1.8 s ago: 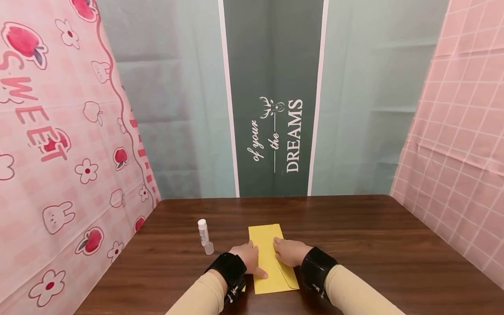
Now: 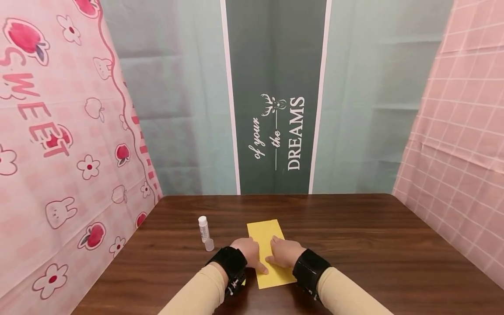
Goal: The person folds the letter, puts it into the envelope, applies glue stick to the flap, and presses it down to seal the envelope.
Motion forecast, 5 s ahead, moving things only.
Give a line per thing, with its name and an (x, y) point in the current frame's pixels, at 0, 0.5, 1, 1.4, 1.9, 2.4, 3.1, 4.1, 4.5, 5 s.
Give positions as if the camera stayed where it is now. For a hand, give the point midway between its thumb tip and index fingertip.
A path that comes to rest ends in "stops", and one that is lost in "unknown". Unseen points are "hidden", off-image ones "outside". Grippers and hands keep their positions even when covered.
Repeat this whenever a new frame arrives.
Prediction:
yellow envelope: (268, 252) (291, 249) (291, 251) (285, 254) stops
white glue stick: (204, 228) (204, 228) (204, 228) (205, 231) (242, 226) (261, 235) stops
left hand: (263, 269) (261, 267) (214, 218) (208, 230) (245, 225) (267, 234) (269, 232) stops
right hand: (276, 254) (297, 252) (296, 255) (290, 258) (271, 244) (273, 251) (276, 245) stops

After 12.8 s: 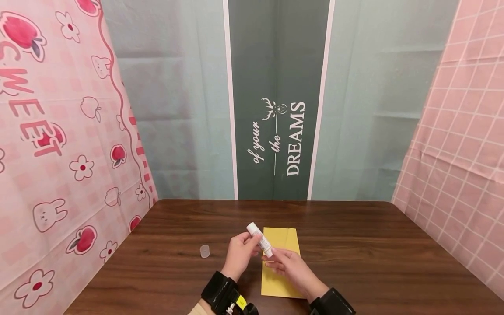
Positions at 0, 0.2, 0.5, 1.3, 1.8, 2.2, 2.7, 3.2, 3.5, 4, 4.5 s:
clear glue stick cap: (205, 251) (205, 251) (205, 251) (205, 252) (214, 241) (243, 237) (243, 232) (246, 232) (248, 232) (251, 233) hidden
left hand: (266, 238) (266, 238) (268, 239) (206, 246) (220, 247) (247, 241) (250, 234) (250, 232) (253, 232) (258, 235) unknown
right hand: (274, 253) (274, 254) (273, 252) (275, 254) (275, 254) (273, 257) (270, 259) stops

